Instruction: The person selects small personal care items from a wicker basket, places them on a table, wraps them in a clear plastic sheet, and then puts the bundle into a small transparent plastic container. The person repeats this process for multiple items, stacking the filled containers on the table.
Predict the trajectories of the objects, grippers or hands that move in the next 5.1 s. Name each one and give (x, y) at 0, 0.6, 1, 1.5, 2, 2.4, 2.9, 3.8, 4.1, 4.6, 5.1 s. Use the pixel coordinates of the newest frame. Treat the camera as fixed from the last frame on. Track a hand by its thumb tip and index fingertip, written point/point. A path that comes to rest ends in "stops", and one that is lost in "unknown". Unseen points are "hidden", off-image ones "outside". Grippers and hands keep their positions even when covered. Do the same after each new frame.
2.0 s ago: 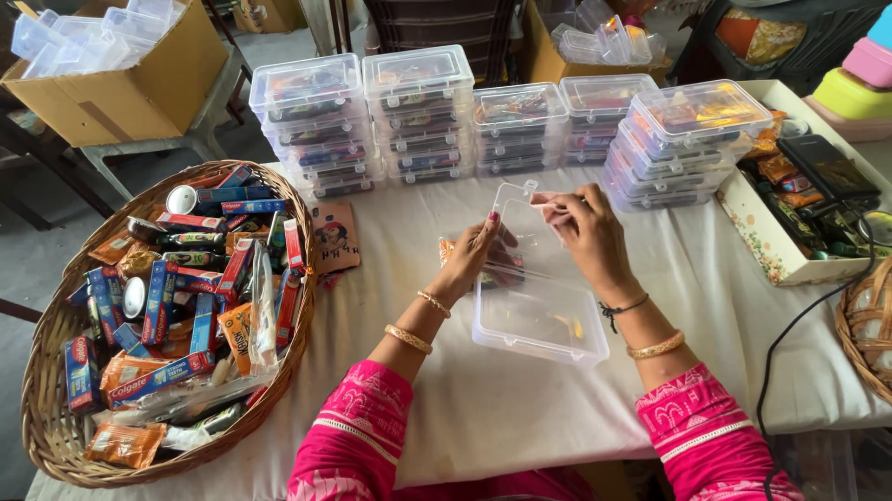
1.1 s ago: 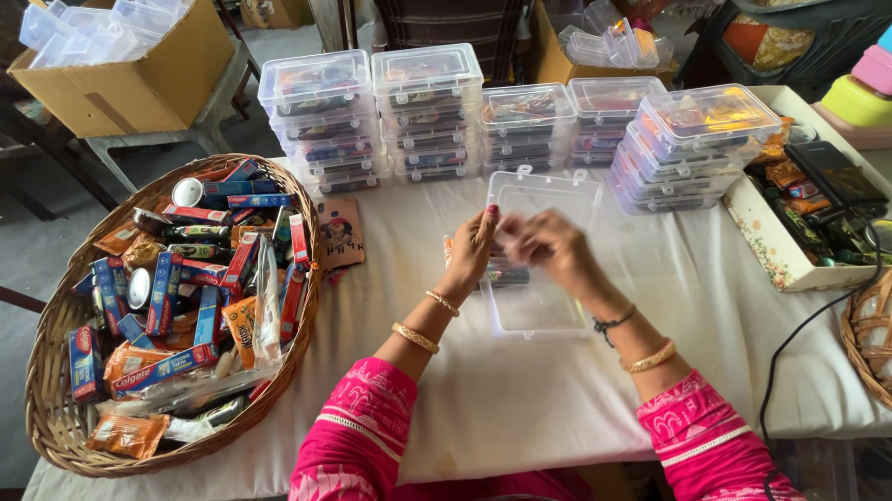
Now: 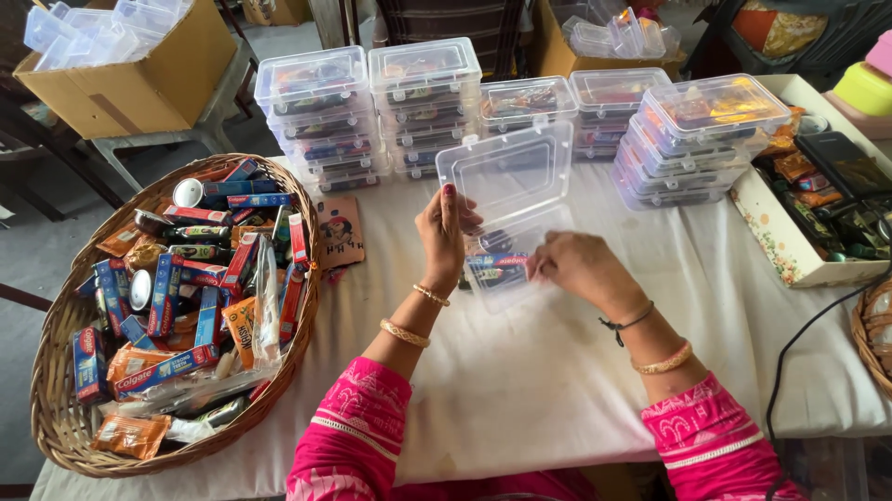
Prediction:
clear plastic container with hinged lid: (513, 216) (494, 206) (527, 221) (586, 206) (588, 216) (591, 214) (556, 225) (515, 236) stops
pink cloth: (544, 264) (578, 230) (594, 245) (648, 232) (649, 237) (656, 238) (612, 241) (571, 234) (563, 233) (551, 239) (545, 232)
plastic-wrapped bundle of toiletries: (491, 260) (491, 260) (491, 260) (491, 260) (494, 267) (497, 274) (450, 248) (519, 251) (518, 261) (520, 265) (526, 259)
left hand: (447, 185)/(469, 205) (416, 182)/(446, 200) (448, 190)/(477, 206) (489, 229)/(475, 215) (503, 242)/(476, 241) (511, 259)/(488, 250) (451, 224)/(449, 215) (538, 239)/(521, 220) (544, 252)/(523, 238) (532, 240)/(520, 239) (518, 255)/(517, 240)
right hand: (535, 270)/(531, 279) (599, 203)/(585, 221) (565, 217)/(574, 218) (624, 198)/(621, 207) (624, 207)/(625, 216) (630, 206)/(633, 219) (593, 214)/(588, 226) (558, 225)/(565, 241) (562, 230)/(559, 229) (544, 241)/(535, 223) (538, 236)/(537, 229)

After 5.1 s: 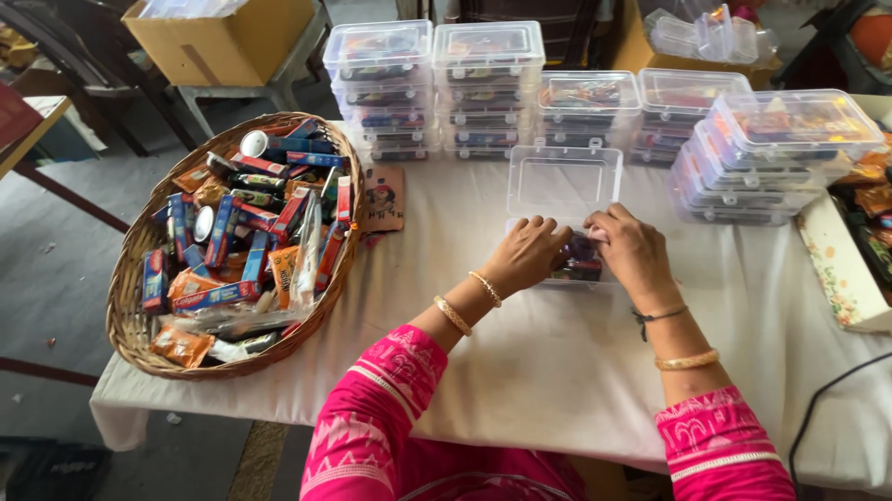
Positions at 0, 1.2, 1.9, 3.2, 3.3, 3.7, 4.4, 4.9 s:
clear plastic container with hinged lid: (564, 230) (577, 225) (580, 229) (583, 249) (578, 246) (584, 248) stops
pink cloth: (596, 234) (600, 248) (670, 258) (585, 236) (589, 219) (587, 237) (597, 225) (591, 237)
left hand: (563, 253)/(565, 238) (566, 238)/(556, 218) (511, 187)/(532, 183) (543, 217)/(542, 204) (545, 216)/(542, 203) (549, 223)/(546, 204) stops
right hand: (588, 236)/(588, 229) (578, 261)/(589, 240) (648, 230)/(643, 228) (559, 251)/(559, 220) (576, 237)/(580, 208) (557, 247)/(559, 207) (575, 231)/(577, 202) (569, 237)/(561, 212)

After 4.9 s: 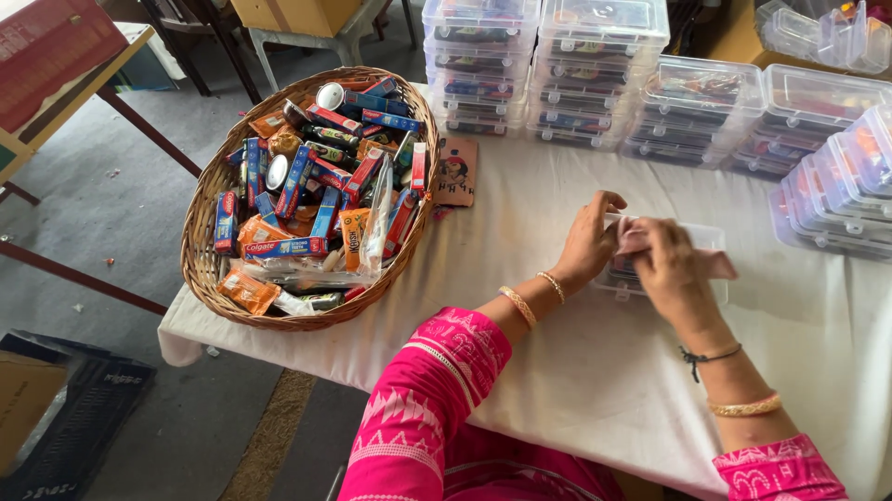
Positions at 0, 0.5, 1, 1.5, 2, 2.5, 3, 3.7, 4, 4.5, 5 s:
clear plastic container with hinged lid: (661, 260) (660, 257) (655, 255) (659, 261) (636, 230) (628, 228) (633, 228) (634, 228) (637, 229) (642, 229) (652, 232)
pink cloth: (669, 252) (667, 255) (694, 288) (692, 231) (684, 231) (650, 261) (699, 257) (686, 256) (686, 257) (692, 260) (709, 267)
plastic-wrapped bundle of toiletries: (633, 264) (635, 261) (646, 254) (647, 264) (628, 231) (618, 228) (637, 233) (636, 234) (640, 233) (642, 232) (647, 234)
left hand: (627, 225)/(622, 204) (622, 219)/(618, 203) (620, 217)/(613, 202) (628, 227)/(627, 210) (597, 200)/(590, 186) (586, 197)/(580, 187) (635, 284)/(640, 222) (619, 279)/(647, 227) (621, 277)/(650, 227) (597, 267)/(631, 226) (608, 260)/(631, 215)
right hand: (642, 248)/(640, 219) (641, 252)/(631, 239) (692, 294)/(677, 288) (662, 245)/(662, 219) (684, 243)/(692, 217) (659, 262)/(639, 250) (706, 256)/(695, 230) (664, 277)/(680, 239) (661, 276)/(684, 237) (676, 271)/(692, 237) (696, 265)/(701, 239)

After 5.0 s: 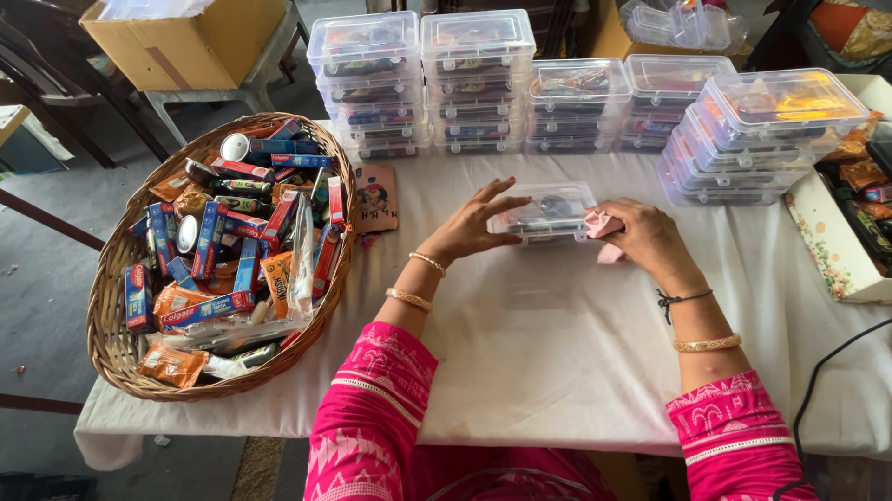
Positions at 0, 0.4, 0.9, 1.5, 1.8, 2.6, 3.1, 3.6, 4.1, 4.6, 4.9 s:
clear plastic container with hinged lid: (541, 213) (542, 213) (541, 212) (560, 203) (576, 183) (601, 54) (584, 65) stops
pink cloth: (605, 232) (606, 233) (602, 233) (608, 251) (619, 242) (697, 173) (668, 191) (647, 217) (580, 238) (595, 301) (624, 367)
plastic-wrapped bundle of toiletries: (541, 216) (540, 216) (540, 215) (557, 206) (577, 189) (599, 61) (583, 74) stops
left hand: (521, 246)/(530, 201) (514, 241)/(519, 226) (520, 217)/(503, 186) (520, 200)/(515, 182) (554, 223)/(578, 193) (571, 84)/(597, 56) (584, 99)/(630, 59) (604, 296)/(614, 278) (534, 275)/(535, 234) (480, 243)/(456, 203) (471, 250)/(461, 227)
right hand: (594, 233)/(593, 210) (595, 232)/(588, 218) (582, 230)/(591, 208) (602, 207)/(600, 206) (623, 196)/(619, 198) (737, 169)/(710, 193) (731, 167)/(715, 182) (733, 170)/(711, 173) (573, 253)/(577, 224) (592, 312)/(596, 305) (615, 378)/(630, 369)

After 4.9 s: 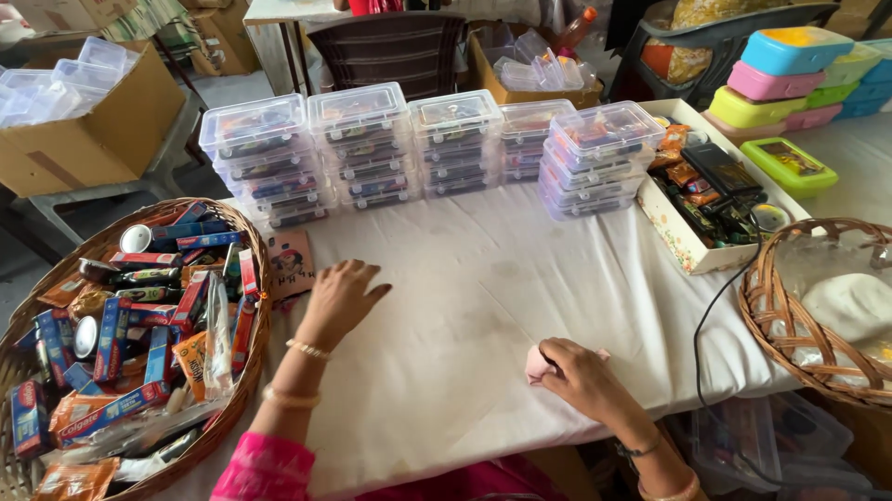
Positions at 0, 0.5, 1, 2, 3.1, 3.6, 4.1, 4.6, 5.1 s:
small red and blue toothpaste box: (149, 315) hidden hidden hidden (137, 306) (250, 248) (448, 253) stops
small brown cup with white lid: (86, 337) (86, 337) (86, 337) (66, 336) (64, 343) (74, 335) stops
left hand: (389, 287)/(377, 269) (188, 307)/(153, 296) (192, 332)/(158, 326) (144, 335)/(122, 321) (152, 328)/(127, 306) (254, 257)/(253, 241) (445, 261)/(452, 240) (404, 271)/(403, 256) (184, 260)/(176, 254)
right hand: (536, 375)/(547, 363) (532, 377)/(541, 370) (534, 374)/(544, 366) (535, 374)/(541, 365) (533, 376)/(541, 368) (537, 378)/(544, 369) (540, 378)/(542, 362) (544, 366)/(544, 345) (546, 366)/(548, 345)

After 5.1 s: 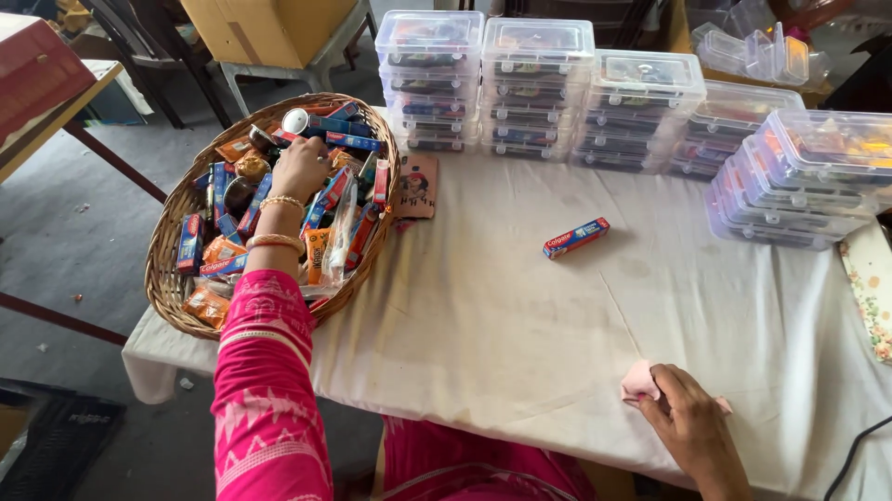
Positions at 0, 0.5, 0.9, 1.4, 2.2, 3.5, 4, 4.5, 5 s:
small orange soap packet: (343, 160) (343, 159) (344, 159) (484, 188) (591, 249) stops
small brown cup with white lid: (240, 196) (240, 196) (240, 196) (240, 196) (240, 196) (520, 218) (541, 228) stops
left hand: (329, 160)/(324, 151) (342, 163)/(341, 145) (326, 142)/(329, 137) (478, 165)/(488, 164) (410, 157)/(422, 152) (534, 200)/(535, 199) (530, 191)/(519, 190) (320, 130)/(317, 125) (283, 183)/(285, 158)

